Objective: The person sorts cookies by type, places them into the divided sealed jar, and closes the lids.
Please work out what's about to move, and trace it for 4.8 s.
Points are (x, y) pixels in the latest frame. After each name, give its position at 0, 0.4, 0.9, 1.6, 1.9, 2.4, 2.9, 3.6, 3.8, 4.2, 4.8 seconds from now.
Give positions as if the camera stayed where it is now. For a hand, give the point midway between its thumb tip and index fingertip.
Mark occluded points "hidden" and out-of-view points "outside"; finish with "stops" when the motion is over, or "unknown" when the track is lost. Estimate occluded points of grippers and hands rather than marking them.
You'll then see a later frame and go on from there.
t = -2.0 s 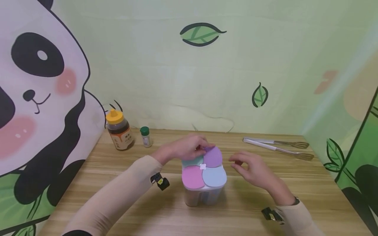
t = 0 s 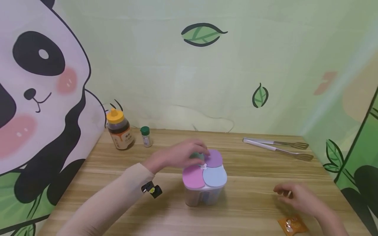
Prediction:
orange cookie packet: (292, 226) (292, 226) (292, 226) (290, 226) (288, 225) (284, 226) (285, 223) (257, 205) (250, 203) (231, 200) (207, 192)
pink flip lid of the divided jar: (194, 177) (194, 177) (194, 177) (193, 177) (193, 177) (194, 175) (194, 173) (195, 169) (197, 168) (199, 165) (200, 162)
left hand: (203, 156) (194, 162) (189, 169) (188, 175) (188, 176) (187, 174) (188, 170) (190, 166) (190, 164) (191, 160) (192, 158)
right hand: (266, 190) (267, 195) (270, 202) (275, 212) (274, 213) (274, 215) (272, 212) (249, 196) (243, 193) (227, 193) (210, 186)

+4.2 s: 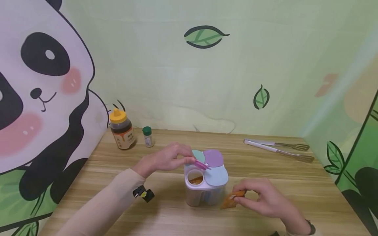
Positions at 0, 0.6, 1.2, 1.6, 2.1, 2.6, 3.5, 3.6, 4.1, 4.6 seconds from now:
orange cookie packet: (233, 199) (209, 191) (199, 178) (195, 177) (195, 176) (194, 178) hidden hidden hidden hidden
pink flip lid of the divided jar: (201, 165) (201, 162) (201, 162) (201, 162) (202, 162) (203, 163) (203, 165) (202, 165) (198, 167) (196, 173)
left hand: (193, 160) (194, 158) (195, 157) (194, 157) (195, 157) (195, 157) (198, 157) (197, 158) (194, 161) (189, 170)
right hand: (229, 192) (211, 186) (203, 173) (198, 175) (196, 174) (197, 180) (196, 179) (195, 178) (206, 174) (225, 163)

